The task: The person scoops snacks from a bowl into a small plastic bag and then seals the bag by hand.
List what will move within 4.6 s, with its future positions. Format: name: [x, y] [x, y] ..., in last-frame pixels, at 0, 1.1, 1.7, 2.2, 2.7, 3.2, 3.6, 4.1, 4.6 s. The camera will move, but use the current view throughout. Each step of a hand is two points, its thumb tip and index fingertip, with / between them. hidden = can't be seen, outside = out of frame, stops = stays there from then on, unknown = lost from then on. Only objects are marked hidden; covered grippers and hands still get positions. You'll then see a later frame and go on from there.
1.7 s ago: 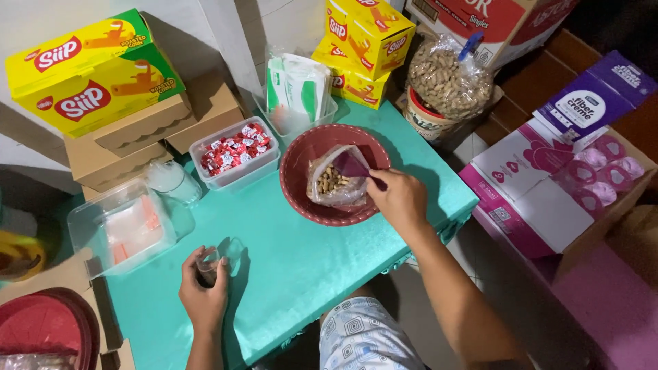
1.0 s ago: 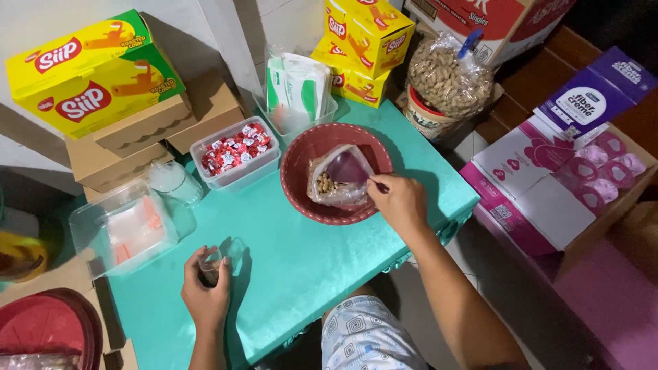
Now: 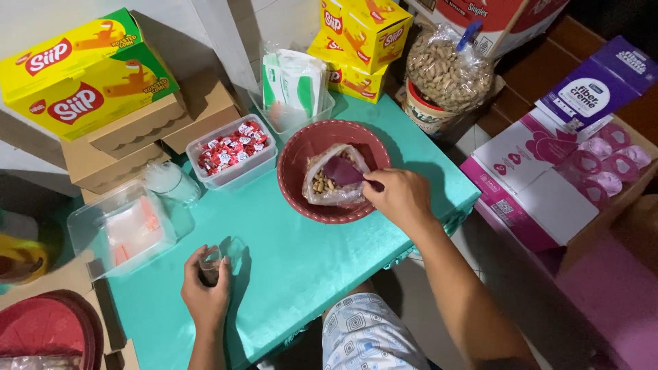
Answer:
purple plastic spoon: [354, 176] [359, 175] [362, 170] [367, 171] [264, 204] [201, 255] [224, 233] [378, 179] [357, 168]
left hand: [224, 261]/[205, 248] [224, 261]/[207, 249] [223, 261]/[204, 249] [221, 262]/[203, 249] [214, 262]/[188, 255] [216, 262]/[189, 254] [215, 264]/[188, 255] [215, 263]/[194, 254] [219, 259]/[201, 249]
right hand: [369, 184]/[366, 175] [374, 177]/[382, 185] [376, 173]/[372, 172] [387, 175]/[383, 171] [278, 205]/[271, 194] [216, 256]/[208, 257] [237, 238]/[233, 232] [393, 188]/[392, 178] [375, 177]/[368, 168]

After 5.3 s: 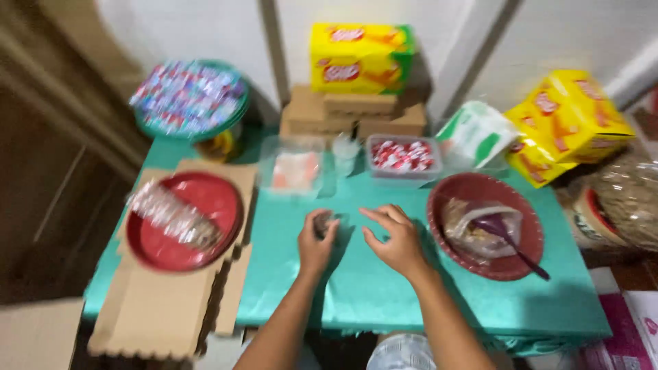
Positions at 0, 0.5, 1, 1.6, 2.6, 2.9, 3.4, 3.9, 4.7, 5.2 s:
small clear zip bag of snacks: [325, 223] [331, 226] [329, 227] [331, 221] [330, 231] [330, 231] [332, 234] stops
left hand: [337, 222]/[325, 211] [329, 216]/[318, 205] [319, 214]/[318, 205] [330, 226]/[339, 217] [329, 227]/[337, 215] [329, 226]/[333, 214] [328, 227]/[332, 214] [332, 234]/[337, 217] [329, 224]/[323, 200] [333, 225]/[331, 216]
right hand: [364, 229]/[360, 213] [338, 224]/[337, 210] [322, 231]/[335, 211] [333, 229]/[340, 206] [331, 234]/[334, 207] [329, 236]/[332, 207] [337, 222]/[334, 212] [344, 222]/[340, 218] stops

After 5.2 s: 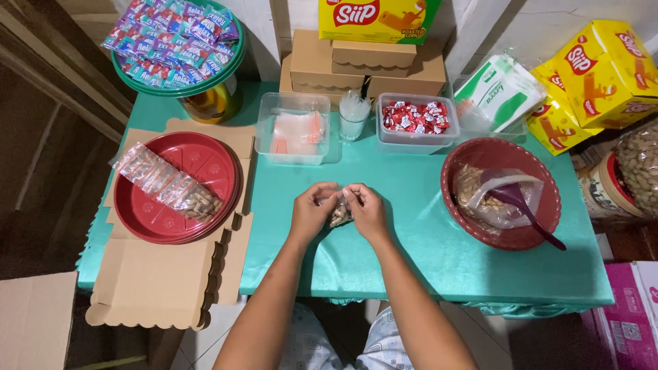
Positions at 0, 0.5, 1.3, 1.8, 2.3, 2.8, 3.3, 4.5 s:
small clear zip bag of snacks: [340, 210] [341, 209] [338, 202] [338, 200] [344, 205] [344, 210] [346, 206] [339, 190]
left hand: [339, 197]/[337, 186] [340, 196]/[342, 191] [332, 190]/[333, 187] [330, 188]/[331, 184] [335, 192]/[332, 183] [334, 197]/[340, 196] [333, 194]/[335, 194] [342, 198]/[334, 176]
right hand: [347, 191]/[344, 191] [347, 192]/[344, 193] [358, 186]/[353, 188] [340, 193]/[344, 187] [346, 194]/[345, 188] [343, 197]/[343, 194] [347, 194]/[349, 193] [335, 196]/[346, 181]

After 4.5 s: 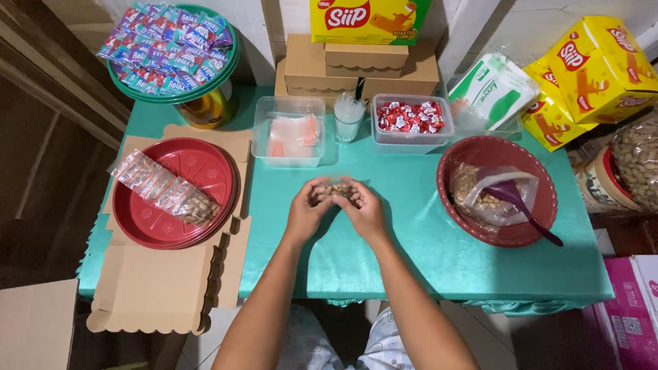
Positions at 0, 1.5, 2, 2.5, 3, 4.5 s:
left hand: [338, 199]/[331, 177] [337, 191]/[332, 196] [334, 190]/[333, 194] [344, 200]/[328, 175] [333, 196]/[328, 178] [322, 189]/[332, 189]
right hand: [332, 197]/[342, 181] [336, 199]/[346, 182] [340, 193]/[340, 189] [346, 190]/[354, 172] [340, 196]/[354, 170] [347, 193]/[346, 187]

